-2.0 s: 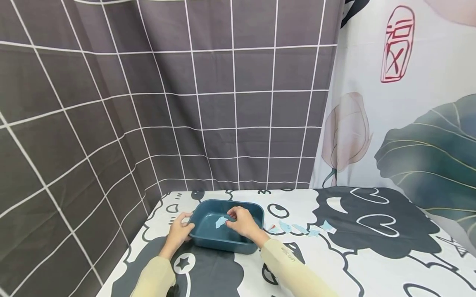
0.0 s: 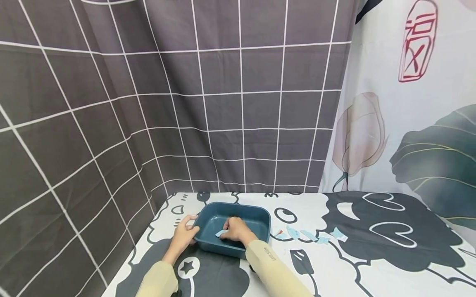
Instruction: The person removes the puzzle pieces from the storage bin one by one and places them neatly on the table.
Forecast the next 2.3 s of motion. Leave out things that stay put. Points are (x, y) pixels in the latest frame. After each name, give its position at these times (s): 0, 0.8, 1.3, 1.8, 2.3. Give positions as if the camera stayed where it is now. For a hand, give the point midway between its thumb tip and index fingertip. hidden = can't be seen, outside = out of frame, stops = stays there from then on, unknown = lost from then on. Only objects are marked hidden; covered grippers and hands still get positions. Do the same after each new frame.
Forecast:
light blue puzzle piece: (222, 233) (240, 216) (273, 211) (319, 216) hidden
right hand: (225, 235) (242, 220) (277, 214) (321, 219) unknown

